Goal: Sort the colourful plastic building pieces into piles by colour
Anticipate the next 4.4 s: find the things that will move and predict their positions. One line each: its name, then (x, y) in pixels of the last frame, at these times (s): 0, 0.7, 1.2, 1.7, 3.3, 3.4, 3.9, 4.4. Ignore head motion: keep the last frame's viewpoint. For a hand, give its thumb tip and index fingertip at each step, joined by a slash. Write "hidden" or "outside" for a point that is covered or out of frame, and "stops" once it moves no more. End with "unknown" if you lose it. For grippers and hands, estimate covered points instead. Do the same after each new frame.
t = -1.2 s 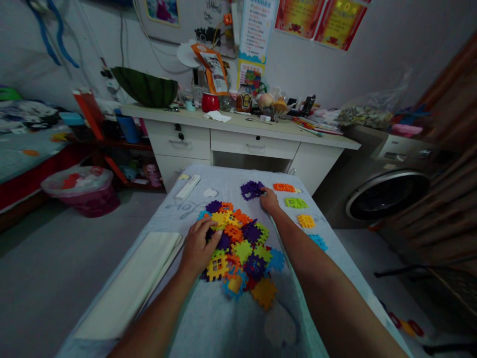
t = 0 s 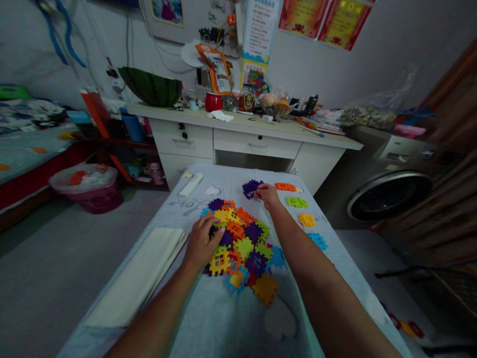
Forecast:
purple plastic building piece: (253, 232) (253, 232) (251, 223) (254, 180) (246, 180) (251, 181) (251, 186) (250, 185)
right hand: (254, 190)/(259, 188) (255, 218)/(254, 215) (255, 218)/(256, 215) (260, 184)/(258, 183) (247, 184)/(248, 183) (252, 182)/(255, 181) (255, 190)/(254, 185) (251, 192)/(249, 183)

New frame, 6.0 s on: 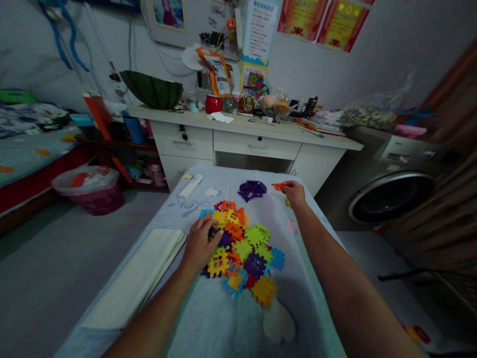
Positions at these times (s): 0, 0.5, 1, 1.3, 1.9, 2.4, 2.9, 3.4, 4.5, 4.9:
orange plastic building piece: (280, 186) (290, 187) stops
lime green building piece: (261, 234) (261, 234) (261, 234) (261, 234) (265, 229) (294, 202) (301, 204) (301, 204) hidden hidden
lime green square building piece: (253, 237) (253, 237) (253, 237) (253, 237) (253, 237) (253, 237) (253, 237) (256, 235) (305, 199) (304, 204)
right hand: (281, 188)/(281, 186) (295, 191)/(293, 189) (300, 188)/(296, 184) (267, 217)/(264, 213) (273, 228)/(266, 224) (298, 205)/(296, 199) (276, 218)/(274, 213) (263, 247)/(254, 226) (310, 201)/(311, 200) (309, 204)/(311, 204)

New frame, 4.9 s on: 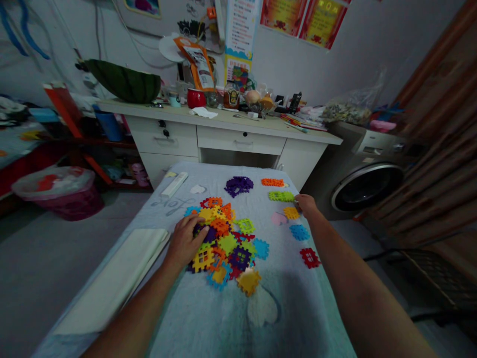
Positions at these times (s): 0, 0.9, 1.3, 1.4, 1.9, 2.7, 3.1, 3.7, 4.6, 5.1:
lime green square frame piece: (245, 226) (247, 224) (256, 220) (260, 214) (273, 196) (272, 197) (272, 197) hidden hidden hidden
lime green triangular piece: hidden hidden (243, 224) (243, 224) (243, 224) (247, 224) (264, 209) (274, 196) hidden hidden
right hand: (293, 197)/(295, 197) (251, 233)/(245, 218) (262, 218)/(261, 214) (266, 211)/(267, 208) (276, 200)/(276, 194) (248, 231)/(247, 222) (265, 214)/(261, 210) (276, 195)/(272, 194) (252, 241)/(248, 235) (242, 301)/(236, 239)

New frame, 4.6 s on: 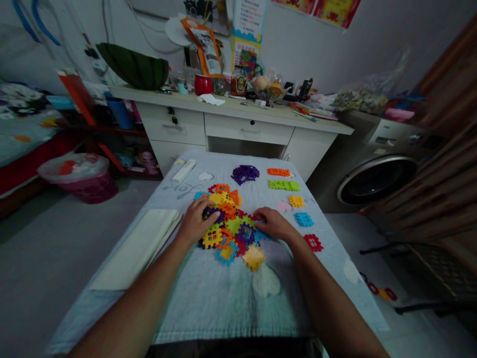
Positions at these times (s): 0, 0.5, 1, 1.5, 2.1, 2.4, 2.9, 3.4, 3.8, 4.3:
purple square lattice piece: (246, 234) (246, 235) (249, 216) (250, 213) (248, 183) (246, 172) hidden hidden hidden hidden
yellow square building piece: (253, 258) (251, 255) hidden hidden (263, 227) stops
light blue square building piece: (262, 233) hidden hidden hidden (268, 223) stops
red square frame piece: hidden hidden hidden hidden hidden hidden (210, 183) (221, 185) (247, 195) (247, 195)
left hand: (218, 212)/(215, 206) (219, 215)/(214, 204) (222, 258)/(222, 208) (229, 235)/(225, 204) (216, 210)/(213, 202) (216, 210)/(213, 202) (214, 209)/(209, 198) stops
right hand: (258, 225)/(253, 219) (247, 275)/(242, 221) (243, 230)/(245, 207) (252, 211)/(249, 211) (250, 183)/(251, 180) (248, 175)/(249, 169) (217, 182)/(216, 182) (232, 190)/(227, 187) (243, 194)/(243, 194) (241, 189)/(241, 194)

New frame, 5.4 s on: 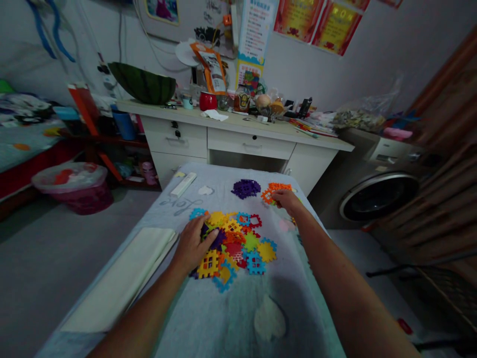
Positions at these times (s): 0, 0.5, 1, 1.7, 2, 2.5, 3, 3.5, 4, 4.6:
orange square building piece: (268, 196) (274, 191) (280, 186) (284, 188) stops
red square frame piece: (255, 221) (255, 221) (255, 221) (257, 220) (265, 214) (265, 225) (293, 229) (318, 269) stops

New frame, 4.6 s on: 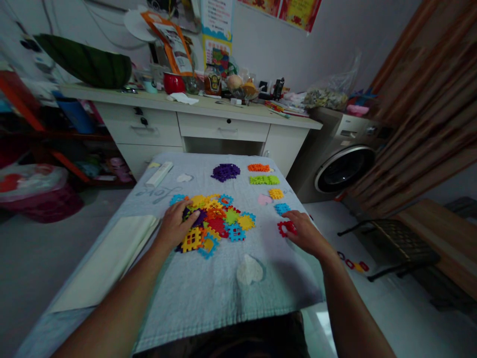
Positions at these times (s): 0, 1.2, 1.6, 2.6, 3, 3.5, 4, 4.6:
yellow square building piece: (246, 222) (271, 194) stops
light blue square building piece: (250, 217) (250, 217) (250, 217) (283, 198) (284, 208) (283, 207) stops
right hand: (289, 232)/(280, 218) (277, 194)/(276, 189) (272, 201)/(268, 200) (289, 197)/(287, 193) (294, 205)/(292, 204) (280, 212)/(286, 201) (281, 207)/(288, 198) (281, 207)/(288, 194)

